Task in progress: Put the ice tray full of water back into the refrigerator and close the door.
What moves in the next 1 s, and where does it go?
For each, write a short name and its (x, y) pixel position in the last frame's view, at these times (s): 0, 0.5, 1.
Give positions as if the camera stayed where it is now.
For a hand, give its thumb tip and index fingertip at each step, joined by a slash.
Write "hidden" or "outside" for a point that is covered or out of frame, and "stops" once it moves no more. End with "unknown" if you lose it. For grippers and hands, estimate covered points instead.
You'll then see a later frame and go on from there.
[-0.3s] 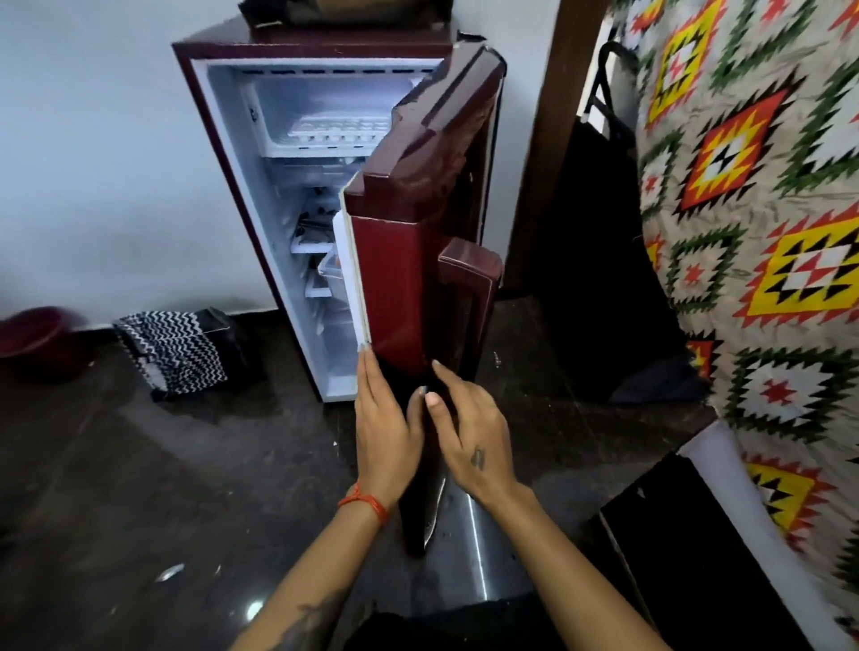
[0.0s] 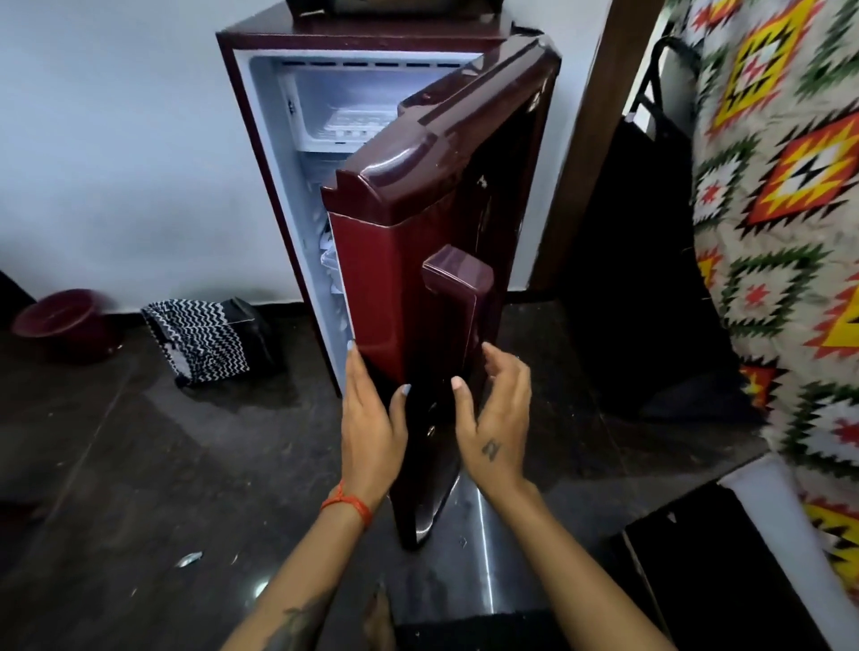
maroon refrigerator door: (443, 268) (386, 231) (360, 202)
left hand: (405, 382)/(351, 340) (318, 333)/(274, 288) (302, 264)/(247, 228)
right hand: (461, 374)/(484, 342) (363, 327)/(382, 298) (326, 264)/(346, 229)

